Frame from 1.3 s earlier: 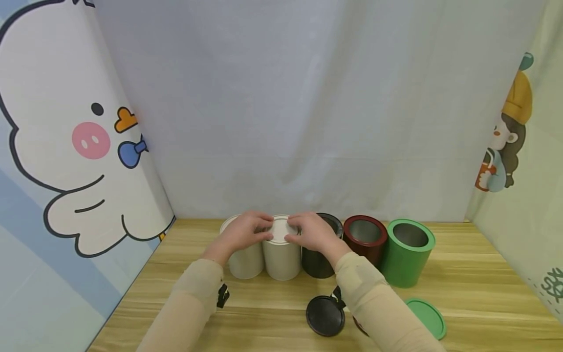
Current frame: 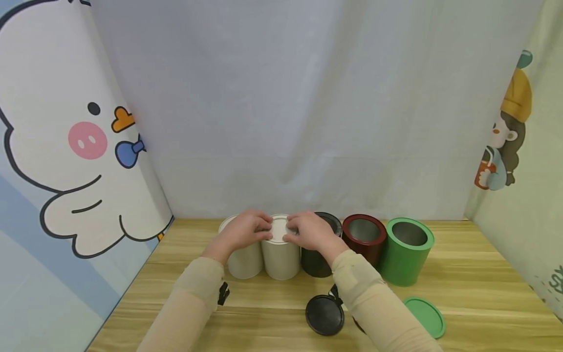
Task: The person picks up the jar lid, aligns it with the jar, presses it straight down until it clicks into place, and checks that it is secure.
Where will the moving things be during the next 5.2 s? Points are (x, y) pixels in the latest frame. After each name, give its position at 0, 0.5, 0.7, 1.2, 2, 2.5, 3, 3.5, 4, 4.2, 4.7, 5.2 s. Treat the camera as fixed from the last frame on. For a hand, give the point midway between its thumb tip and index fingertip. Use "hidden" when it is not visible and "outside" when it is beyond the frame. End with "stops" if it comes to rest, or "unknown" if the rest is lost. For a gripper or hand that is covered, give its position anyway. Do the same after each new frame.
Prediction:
left hand: (270, 231) (270, 231) (270, 231) (269, 232) (270, 230) (279, 230) (289, 242) (297, 256) (305, 277) (308, 284) (311, 297) (313, 300)
right hand: (282, 233) (282, 231) (282, 231) (281, 230) (283, 229) (289, 230) (304, 241) (317, 256) (330, 272) (332, 278) (330, 292) (328, 299)

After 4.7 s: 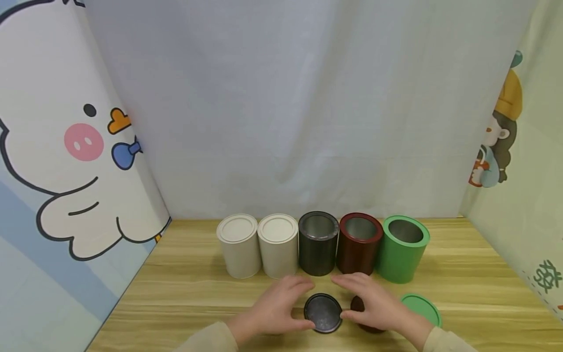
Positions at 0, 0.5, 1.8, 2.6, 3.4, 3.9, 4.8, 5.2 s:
black jar lid: (323, 313) (323, 313) (323, 313) (323, 313) (323, 312) (323, 300) (323, 287) (322, 275)
left hand: (309, 295) (311, 298) (311, 306) (310, 304) (309, 303) (309, 291) (308, 278) (308, 268)
right hand: (328, 290) (326, 297) (323, 305) (323, 305) (323, 302) (323, 292) (324, 279) (323, 268)

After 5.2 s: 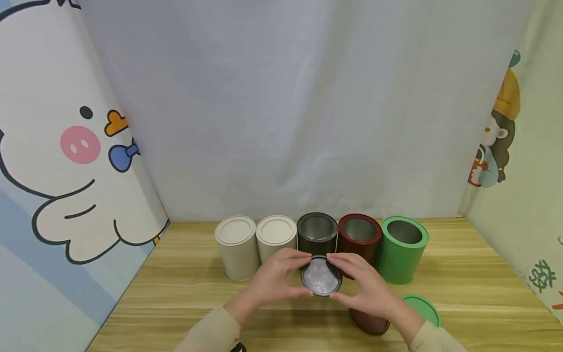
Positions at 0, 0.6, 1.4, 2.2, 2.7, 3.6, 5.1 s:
black jar lid: (321, 277) (320, 259) (317, 238) (318, 223) stops
left hand: (306, 270) (306, 254) (305, 234) (306, 221) stops
right hand: (322, 270) (324, 254) (322, 235) (323, 221) (323, 222) (321, 222) (318, 224)

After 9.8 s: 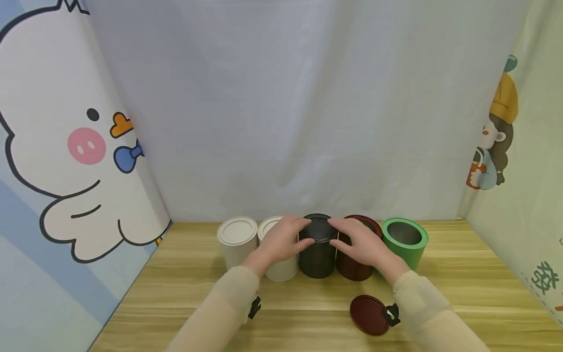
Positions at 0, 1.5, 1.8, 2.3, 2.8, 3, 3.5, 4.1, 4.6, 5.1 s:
left hand: (307, 228) (330, 285) (335, 296) (343, 303) (351, 304) stops
right hand: (324, 229) (358, 278) (363, 286) (367, 299) (371, 303) (372, 303) (372, 305) (370, 307) stops

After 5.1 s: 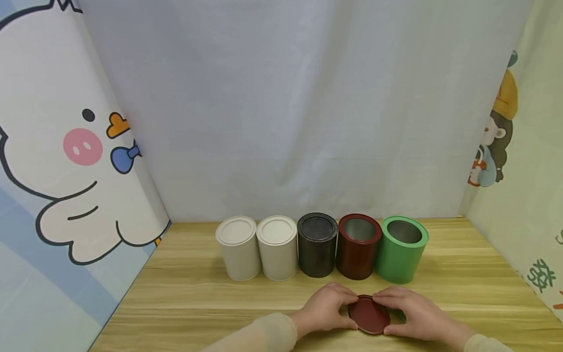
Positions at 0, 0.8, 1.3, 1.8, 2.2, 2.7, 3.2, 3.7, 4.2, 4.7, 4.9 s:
dark red jar lid: (369, 314) (372, 309) (374, 294) (374, 278) (375, 268) (370, 252) (368, 242) (365, 233) (362, 227) stops
left hand: (350, 303) (351, 298) (352, 282) (354, 268) (353, 259) (350, 245) (348, 237) (347, 228) (345, 223) stops
right hand: (366, 305) (370, 299) (372, 288) (375, 272) (376, 264) (371, 251) (369, 241) (366, 231) (363, 226) stops

